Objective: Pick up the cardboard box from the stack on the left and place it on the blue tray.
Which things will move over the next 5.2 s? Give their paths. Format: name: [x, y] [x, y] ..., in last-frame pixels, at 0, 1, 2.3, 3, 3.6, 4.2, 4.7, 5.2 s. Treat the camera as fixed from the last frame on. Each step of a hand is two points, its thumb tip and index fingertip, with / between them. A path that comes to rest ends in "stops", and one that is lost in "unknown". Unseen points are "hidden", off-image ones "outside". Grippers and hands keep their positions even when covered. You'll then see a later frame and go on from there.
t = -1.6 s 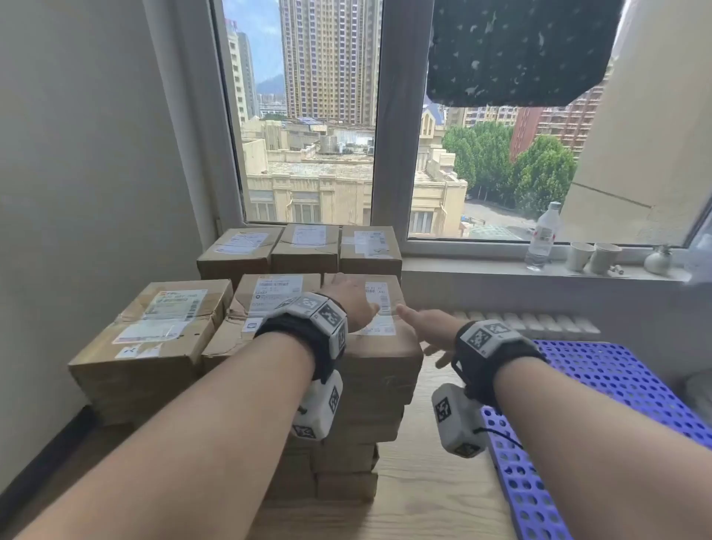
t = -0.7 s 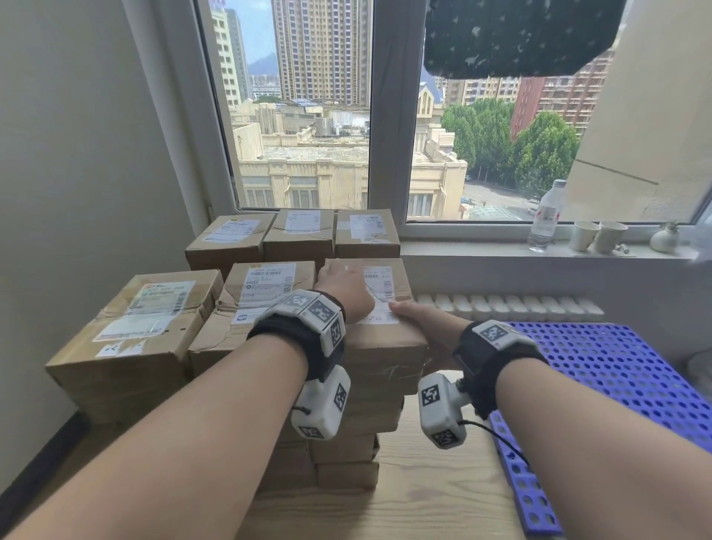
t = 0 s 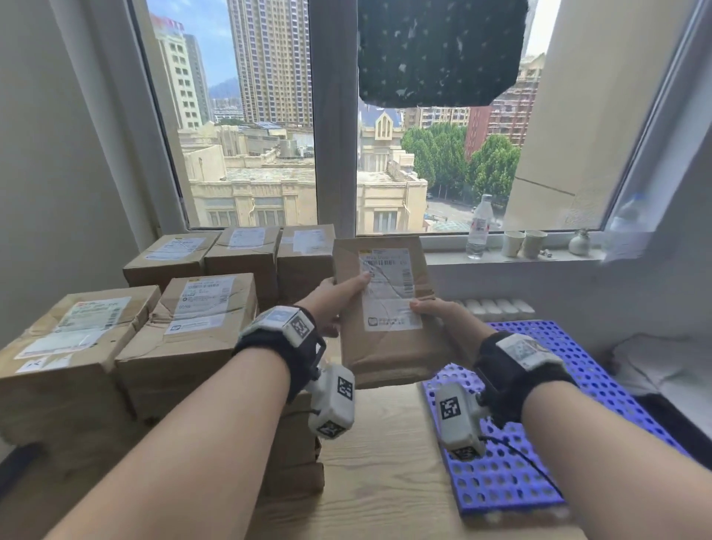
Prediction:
cardboard box with white label: [387, 307] [474, 362] [461, 341] [454, 339] [457, 337] stops
left hand: [377, 270]/[354, 287] [451, 336]/[442, 333] [453, 337]/[450, 341] [451, 332]/[445, 342] [449, 324]/[425, 336] [459, 344]/[439, 334] [436, 318]/[426, 300] [338, 296]/[334, 272]
right hand: [411, 308]/[401, 310] [491, 369]/[487, 368] [477, 334]/[471, 347] [469, 332]/[468, 348] [475, 331]/[481, 330] [493, 345]/[487, 339] [464, 327]/[458, 321] [363, 313]/[366, 312]

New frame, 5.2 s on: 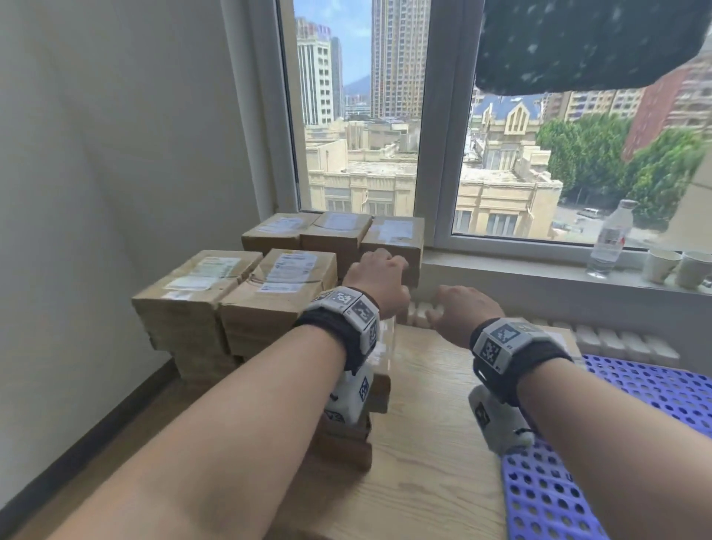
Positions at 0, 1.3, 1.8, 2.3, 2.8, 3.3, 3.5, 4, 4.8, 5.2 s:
cardboard box with creased white label: [283, 293] [302, 286] [304, 281] [333, 240] [360, 265] [412, 303] [459, 309] [658, 366] [697, 385] [663, 356]
left hand: [404, 285]/[406, 262] [269, 281]/[275, 264] [273, 275]/[275, 258] [285, 237]/[268, 211] [327, 255]/[322, 236] [376, 287]/[375, 261] [427, 293]/[426, 268] [655, 350]/[614, 317] [664, 361]/[660, 348] [631, 331]/[610, 321]
right hand: [428, 307]/[433, 307] [310, 282]/[329, 303] [304, 271]/[321, 288] [341, 258]/[351, 242] [373, 269]/[382, 262] [433, 300]/[455, 307] [493, 309]/[493, 319] outside/[692, 369] outside [699, 353]/[685, 362]

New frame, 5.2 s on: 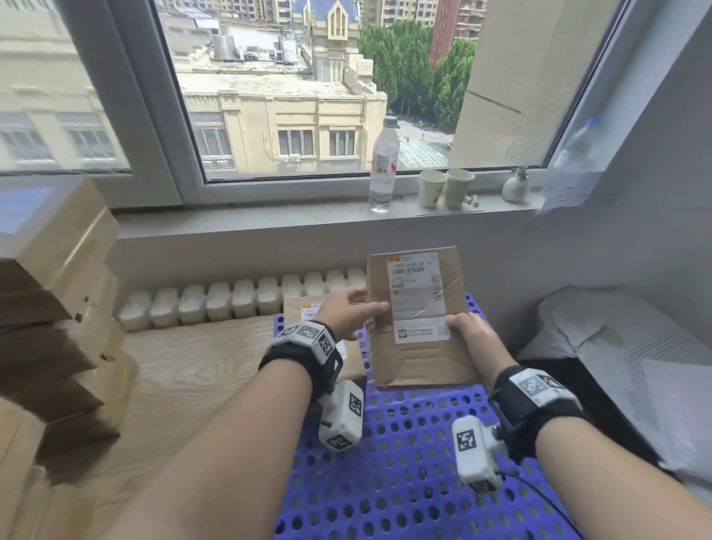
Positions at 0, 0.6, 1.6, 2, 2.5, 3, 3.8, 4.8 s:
cardboard box with creased white label: [421, 317] [400, 329] stops
left hand: [386, 302]/[372, 286] [373, 332]/[357, 294] [379, 345]/[362, 303] [372, 348]/[365, 322] [375, 378]/[366, 349] [360, 464]/[345, 416] outside unknown
right hand: [446, 316]/[438, 322] [418, 323]/[428, 333] [410, 333]/[422, 313] [405, 354]/[401, 326] [421, 373]/[414, 348] [415, 450]/[404, 412] outside unknown

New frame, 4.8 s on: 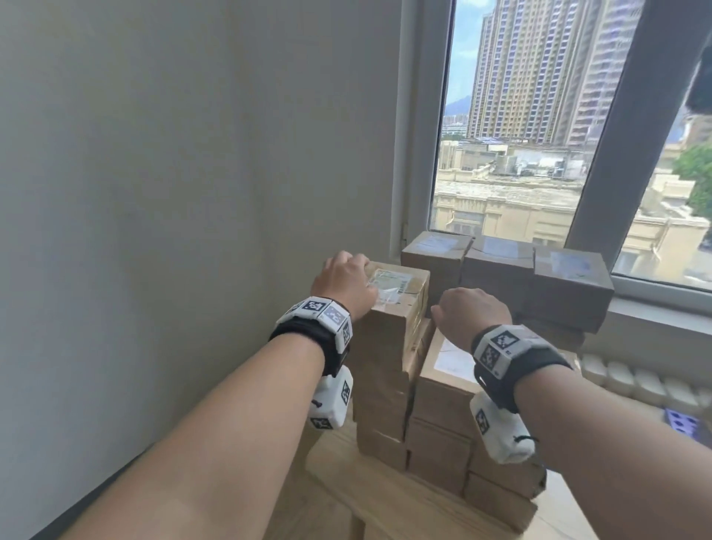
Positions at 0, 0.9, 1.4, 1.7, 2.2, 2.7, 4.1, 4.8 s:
cardboard box with taped greenish label: [389, 301] [385, 299] [392, 289] [404, 283] [413, 308] [486, 371] outside outside
left hand: [372, 284]/[368, 262] [371, 283]/[353, 292] [375, 261]/[360, 278] [384, 257]/[371, 255] [393, 279]/[383, 267] [466, 327]/[461, 319] outside outside
right hand: [441, 303]/[447, 323] [411, 290]/[418, 324] [423, 271]/[427, 301] [431, 262]/[442, 284] [455, 288]/[456, 315] [541, 369]/[519, 383] outside outside

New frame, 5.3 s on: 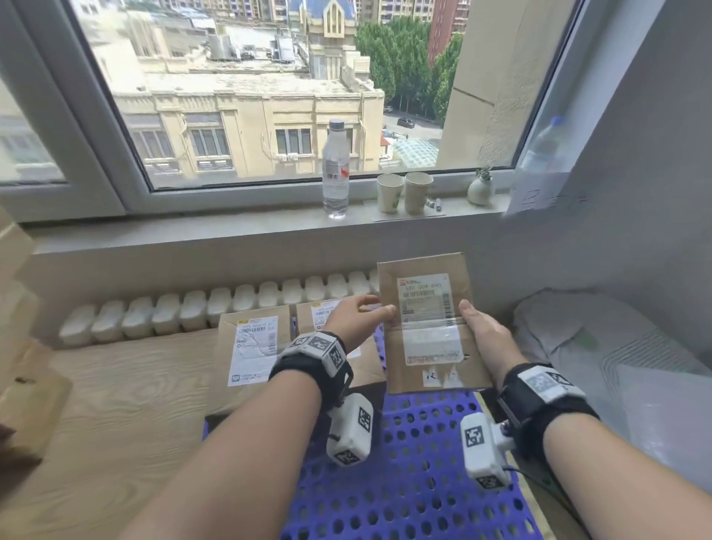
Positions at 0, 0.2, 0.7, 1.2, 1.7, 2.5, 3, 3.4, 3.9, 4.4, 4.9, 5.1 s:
cardboard box with taped greenish label: [432, 323] [428, 325] [410, 332] stops
left hand: [393, 306]/[382, 298] [385, 313]/[367, 297] [383, 334]/[363, 297] [384, 333]/[365, 299] [371, 330]/[353, 303] [215, 412]/[211, 386] outside outside outside outside outside outside
right hand: [458, 302]/[449, 315] [450, 308]/[443, 323] [422, 313]/[419, 336] [421, 317]/[421, 336] [403, 323]/[408, 299] [257, 395]/[270, 390] outside outside outside outside outside outside

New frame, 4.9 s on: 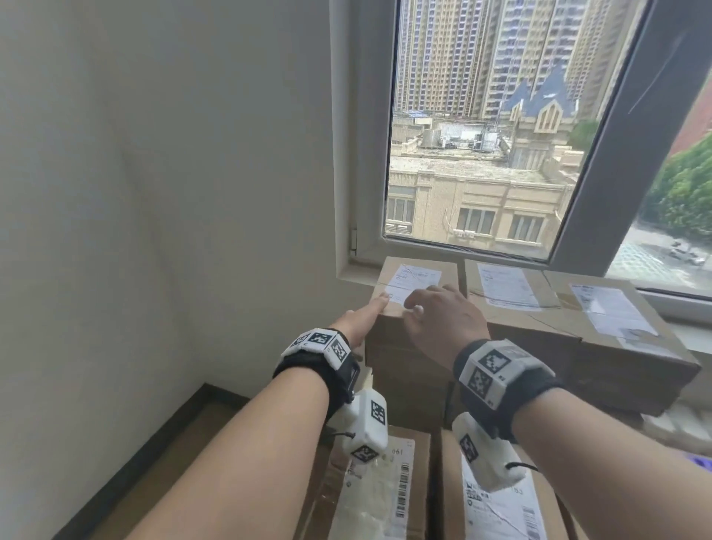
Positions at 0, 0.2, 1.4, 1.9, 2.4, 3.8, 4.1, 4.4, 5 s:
cardboard box with white label: [415, 299] [411, 299] [418, 242] [502, 275] outside outside outside outside outside
left hand: [397, 288]/[374, 322] [389, 296]/[387, 327] [375, 245]/[381, 264] [465, 263]/[471, 285] outside outside outside outside outside
right hand: [407, 305]/[402, 298] [406, 305]/[402, 302] [444, 242]/[457, 255] [534, 308]/[557, 293] outside outside outside outside outside

